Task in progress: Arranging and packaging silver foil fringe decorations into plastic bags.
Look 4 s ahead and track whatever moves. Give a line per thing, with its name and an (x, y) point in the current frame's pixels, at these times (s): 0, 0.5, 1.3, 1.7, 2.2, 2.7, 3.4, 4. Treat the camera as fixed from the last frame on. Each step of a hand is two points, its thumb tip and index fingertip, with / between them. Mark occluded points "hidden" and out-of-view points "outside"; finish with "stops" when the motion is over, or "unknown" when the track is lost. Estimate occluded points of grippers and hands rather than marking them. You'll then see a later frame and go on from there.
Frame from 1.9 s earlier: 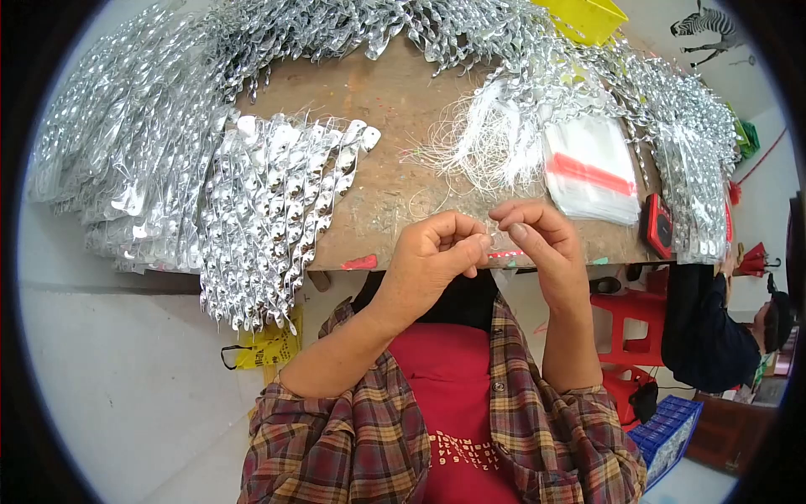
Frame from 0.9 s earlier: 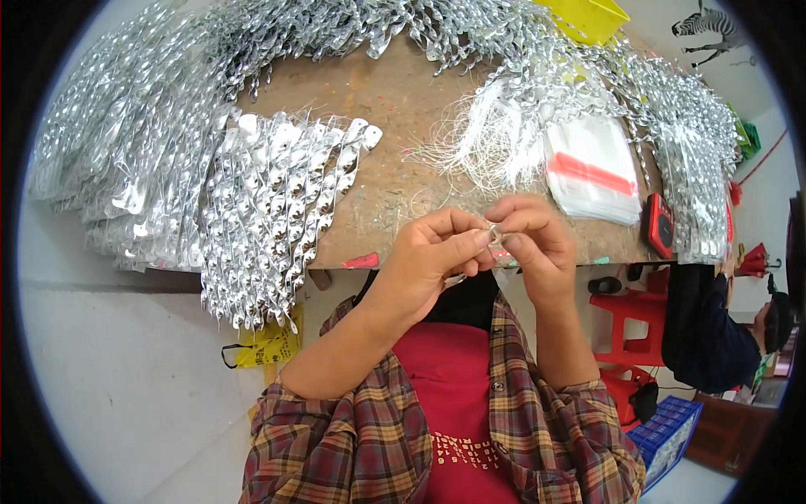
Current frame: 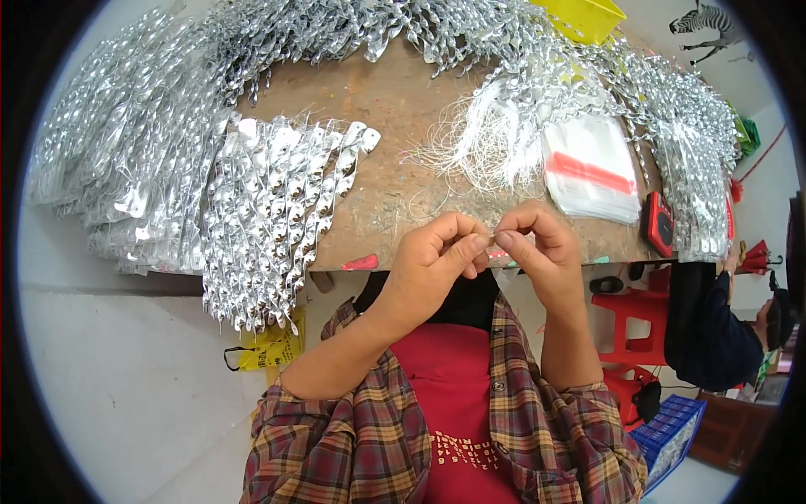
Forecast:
left hand: (482, 238)/(486, 242) (473, 240)/(477, 237) (478, 236)/(483, 227) (476, 236)/(479, 235) (474, 230)/(477, 230) (479, 234)/(482, 234) (464, 237)/(468, 239) (480, 228)/(481, 233)
right hand: (500, 240)/(500, 235) (506, 216)/(511, 215) (502, 233)/(503, 230) (509, 226)/(506, 217) (500, 235)/(499, 230) (499, 233)/(498, 228) (491, 246)/(491, 235) (514, 249)/(516, 240)

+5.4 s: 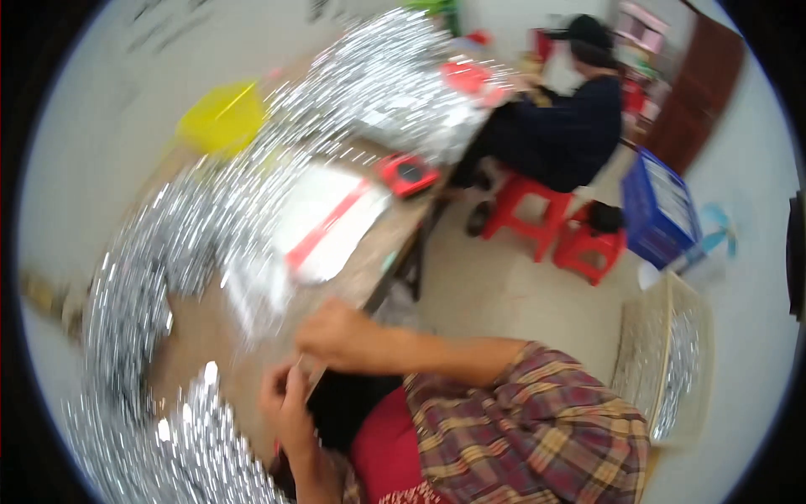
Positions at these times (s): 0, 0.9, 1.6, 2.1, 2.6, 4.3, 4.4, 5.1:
silver spiral strip with white string: (300, 360) (281, 354) (282, 348) (280, 348) (283, 352) stops
left hand: (294, 369)/(295, 366) (276, 363)/(281, 357) (285, 358)/(287, 355) (278, 355)/(281, 352) (275, 364)/(280, 359) (282, 365)/(282, 360) (283, 366)/(283, 360) (279, 371)/(279, 364)
right hand: (311, 353)/(308, 347) (287, 351)/(284, 347) (284, 345)/(281, 344) (287, 344)/(282, 341) (295, 339)/(284, 341) (289, 348)/(281, 340) (287, 343)/(281, 336) (298, 353)/(281, 338)

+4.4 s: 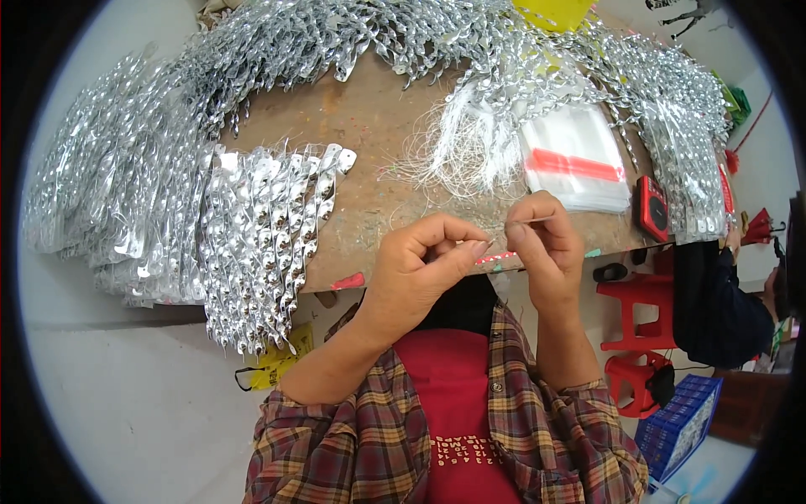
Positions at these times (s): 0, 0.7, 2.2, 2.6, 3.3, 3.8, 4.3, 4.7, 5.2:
silver spiral strip with white string: (492, 241) (487, 244) (399, 271) (353, 254) (345, 269) hidden hidden hidden hidden
bunch of silver spiral strips: (267, 236) (267, 236) (267, 236) (271, 232) (301, 232) (304, 231) (311, 187) (301, 188) (295, 183)
left hand: (476, 251)/(479, 244) (469, 253)/(473, 245) (280, 242)/(259, 209) (213, 302)/(201, 291) (240, 309)/(230, 295) (263, 253)/(239, 224) (261, 209)/(240, 180) (304, 252)/(304, 232) (305, 229)/(318, 212)
right hand: (504, 237)/(509, 226) (497, 253)/(497, 222) (420, 182)/(417, 182) (352, 219)/(361, 176) (336, 253)/(329, 213) (312, 247)/(317, 202) (342, 183)/(342, 152) (360, 201)/(348, 178) (352, 217)/(335, 209)

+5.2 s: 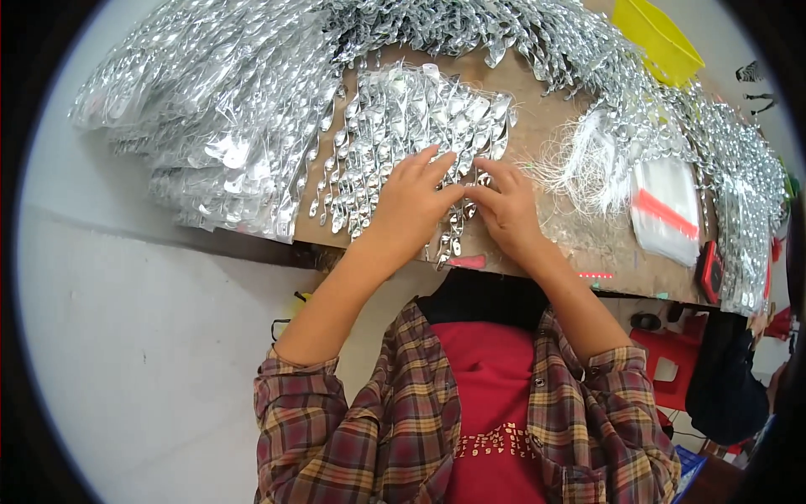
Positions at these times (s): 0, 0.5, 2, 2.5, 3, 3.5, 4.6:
bunch of silver spiral strips: (411, 149) (405, 148) (396, 151) (392, 150) stops
left hand: (437, 197)/(456, 185) (427, 188)/(439, 176) (412, 186)/(419, 172) (407, 186)/(408, 165) (399, 186)/(404, 165) (406, 182)/(411, 160) (409, 214)/(394, 177)
right hand: (480, 200)/(468, 187) (485, 206)/(472, 194) (491, 198)/(471, 191) (498, 200)/(484, 196) (473, 185)/(458, 178) (494, 185)/(484, 178) (478, 205)/(470, 203)

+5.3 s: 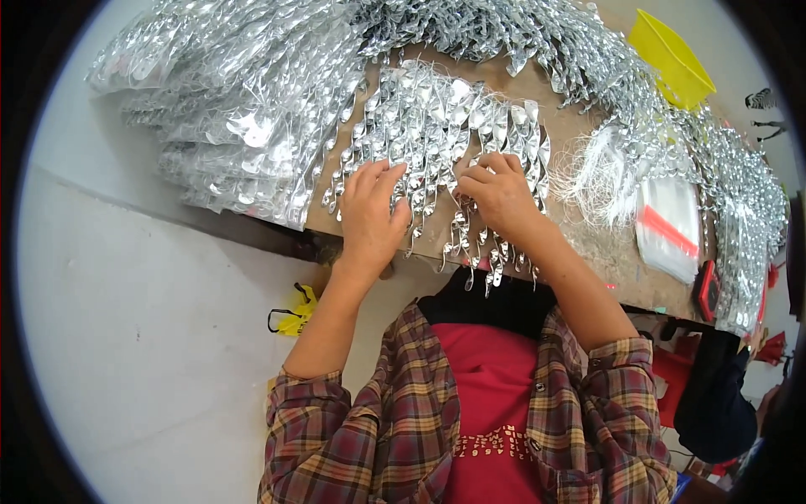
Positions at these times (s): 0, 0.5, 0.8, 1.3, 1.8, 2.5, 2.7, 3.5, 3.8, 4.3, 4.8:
bunch of silver spiral strips: (504, 195) (524, 201) (523, 198) (526, 195) (520, 197) (516, 197) (518, 196) (514, 196) (507, 196) stops
left hand: (399, 200)/(401, 170) (400, 201)/(405, 169) (442, 220)/(442, 194) (443, 215)/(450, 193) (443, 232)/(444, 210) (413, 211)/(412, 190) (423, 214)/(425, 194) (421, 228)/(421, 214) (416, 217)/(415, 199) (432, 236)/(441, 221) (392, 216)/(390, 198)
right hand: (474, 197)/(462, 185) (500, 199)/(483, 194) (490, 192)/(484, 184) (492, 187)/(496, 184) (480, 202)/(480, 195) (473, 204)/(458, 196) (481, 206)/(470, 198) (463, 178)/(447, 170) (473, 185)/(455, 178) (485, 190)/(464, 181) (452, 192)/(433, 186)

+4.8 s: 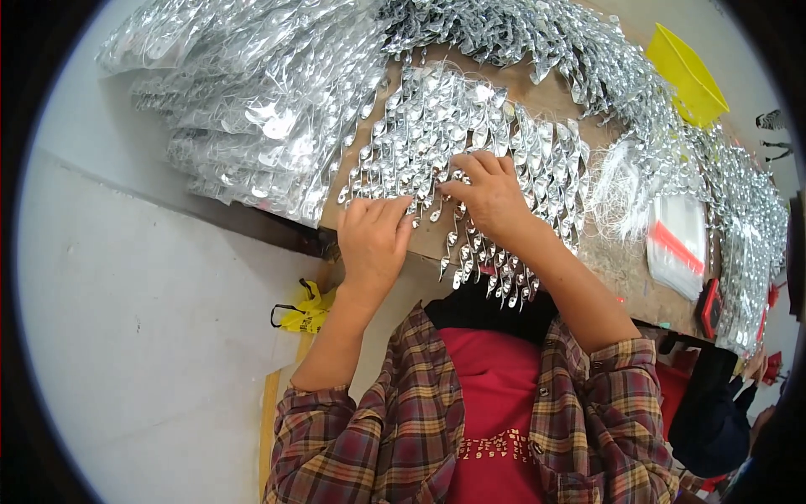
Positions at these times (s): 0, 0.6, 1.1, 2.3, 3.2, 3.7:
bunch of silver spiral strips: (416, 141) (414, 143) (413, 132) (404, 129) stops
bunch of silver spiral strips: (521, 205) (520, 206) (516, 201) (527, 200) (536, 220) (543, 223)
left hand: (409, 219)/(409, 200) (425, 242)/(428, 228) (434, 177)/(437, 159) (490, 174)/(482, 149) (516, 227)/(507, 191) (531, 224)/(522, 185)
right hand: (469, 198)/(450, 190) (468, 197)/(445, 187) (466, 201)/(449, 190) (555, 226)/(558, 202) (563, 244)/(569, 215) (557, 129)/(552, 119)

